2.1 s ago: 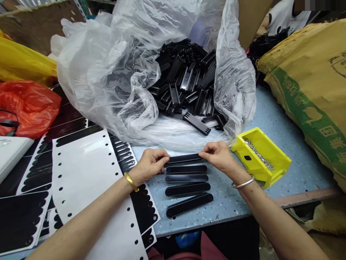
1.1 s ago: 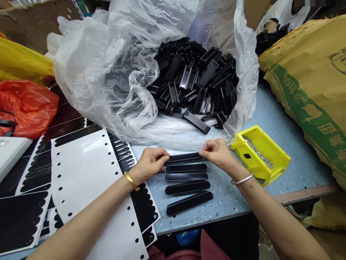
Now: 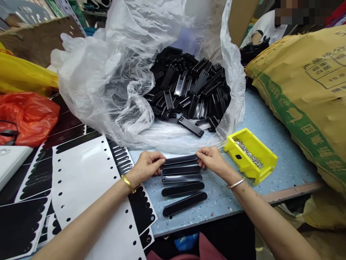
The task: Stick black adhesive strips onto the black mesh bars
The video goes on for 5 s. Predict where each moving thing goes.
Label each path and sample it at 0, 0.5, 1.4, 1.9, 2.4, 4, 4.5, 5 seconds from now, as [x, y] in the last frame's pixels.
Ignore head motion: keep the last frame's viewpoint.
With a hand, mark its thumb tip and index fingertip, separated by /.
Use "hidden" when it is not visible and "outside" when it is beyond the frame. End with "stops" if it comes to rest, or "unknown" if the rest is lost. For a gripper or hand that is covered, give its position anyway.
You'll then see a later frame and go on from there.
black adhesive strip: [181, 159] [173, 160] [184, 162] hidden hidden hidden hidden hidden
bunch of black bars with strips: [183, 185] [183, 185] [183, 185] [179, 183] [176, 183] outside hidden hidden
left hand: [167, 160]/[167, 164] [192, 176]/[199, 162] [174, 173]/[173, 160] [173, 204]/[180, 162] [175, 205]/[179, 161] outside outside unknown
right hand: [195, 154]/[197, 159] [194, 155]/[193, 160] [195, 159]/[192, 160] [189, 206]/[179, 167] [181, 204]/[175, 169] outside [180, 207]/[176, 205] [209, 239]/[201, 235]

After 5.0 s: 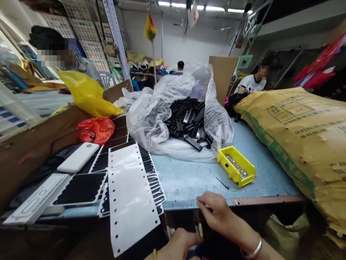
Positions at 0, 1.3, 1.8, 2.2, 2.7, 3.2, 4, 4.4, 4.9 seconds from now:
black mesh bar: hidden [187, 155] [183, 172] [188, 175] [189, 177] [187, 174] stops
black mesh bar: hidden [195, 147] [196, 166] [189, 170] [189, 171] [188, 168] stops
black mesh bar: hidden [185, 142] [185, 142] [185, 142] [185, 142] [185, 136] [199, 164] [187, 188] [189, 194]
black mesh bar: hidden [180, 141] [180, 141] [180, 141] [180, 141] [179, 136] [166, 163] [166, 173] [168, 177]
right hand: [199, 201]/[194, 203] [199, 154]/[200, 152] [203, 173]/[201, 164] [202, 174]/[196, 171] [199, 181]/[199, 176] [180, 143]/[185, 144] [204, 170]/[206, 174] [198, 190]/[196, 192] [197, 196]/[199, 195]

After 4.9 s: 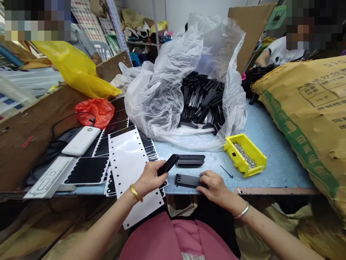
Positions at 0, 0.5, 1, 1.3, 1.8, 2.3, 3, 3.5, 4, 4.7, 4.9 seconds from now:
black mesh bar: [189, 181] [185, 180] [192, 169] [189, 168] [189, 168] [188, 162] [190, 160] [186, 163] stops
black mesh bar: [168, 165] [162, 168] [176, 174] [187, 182] [186, 177] [187, 167] [188, 165] [186, 167] stops
black mesh bar: hidden hidden hidden hidden hidden hidden hidden [206, 112] [193, 132] [188, 148] [188, 150]
left hand: [165, 173]/[166, 175] [163, 174]/[165, 172] [173, 181]/[177, 181] [178, 187]/[180, 186] [179, 180]/[178, 154] [183, 174]/[182, 149] [183, 152]/[184, 140] [186, 128]/[191, 127] [186, 134]/[188, 133] [176, 144]/[181, 145] [176, 145]/[179, 144]
right hand: [197, 183]/[200, 183] [195, 180]/[195, 182] [197, 175]/[200, 166] [196, 179]/[196, 178] [200, 179]/[205, 165] [198, 170]/[198, 155] [208, 133]/[204, 130] [206, 113]/[206, 115] [199, 133]/[200, 131] [200, 143]/[198, 147] [200, 143]/[198, 148]

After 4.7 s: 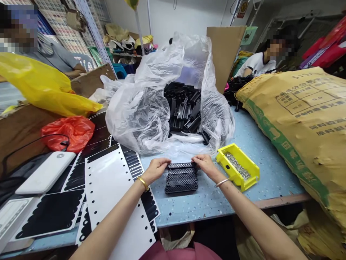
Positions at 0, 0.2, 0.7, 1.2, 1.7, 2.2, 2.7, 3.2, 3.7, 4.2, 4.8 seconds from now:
left hand: [167, 162]/[173, 162] [168, 165]/[171, 162] [166, 165]/[170, 162] [167, 165]/[169, 160] [168, 194]/[166, 177] [167, 191]/[163, 176] unknown
right hand: [194, 158]/[192, 163] [194, 159]/[192, 164] [197, 156]/[189, 162] [203, 154]/[194, 160] [200, 196]/[198, 184] [226, 175]/[222, 170] [232, 170]/[234, 173] [237, 167]/[234, 170] [219, 163]/[218, 162] [184, 171]/[180, 170] [191, 167]/[189, 166]

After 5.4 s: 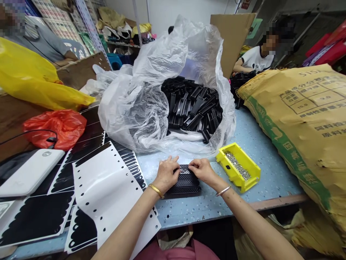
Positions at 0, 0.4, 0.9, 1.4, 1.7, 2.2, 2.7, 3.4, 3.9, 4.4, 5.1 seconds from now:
left hand: [179, 170]/[182, 172] [169, 166]/[172, 167] [162, 160]/[163, 161] [170, 164]/[168, 169] [170, 164]/[169, 169] [170, 165]/[169, 170] [170, 166]/[169, 170] [176, 170]/[178, 170] [170, 171]/[173, 167] [173, 170]/[168, 174] [170, 171]/[167, 177]
right hand: [190, 167]/[188, 170] [191, 166]/[191, 167] [194, 164]/[197, 166] [192, 166]/[193, 167] [194, 166]/[196, 167] [194, 166]/[196, 167] [194, 167]/[196, 167] [187, 170]/[183, 171] [193, 169]/[196, 171] [189, 169]/[197, 174] [195, 170]/[198, 174]

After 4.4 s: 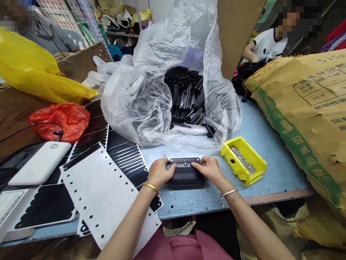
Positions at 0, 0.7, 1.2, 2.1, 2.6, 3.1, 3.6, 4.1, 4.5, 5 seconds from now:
left hand: [175, 163]/[171, 167] [173, 164]/[170, 169] [170, 161]/[168, 166] [182, 162]/[182, 165] [178, 173]/[178, 177] [178, 172]/[179, 173] [175, 169]/[167, 176] stops
right hand: [192, 163]/[200, 168] [198, 164]/[201, 167] [200, 162]/[202, 166] [189, 163]/[187, 167] [190, 170]/[189, 173] [194, 169]/[190, 171] [202, 166]/[203, 169] [194, 168]/[201, 175] [198, 168]/[202, 174] [197, 169]/[204, 172]

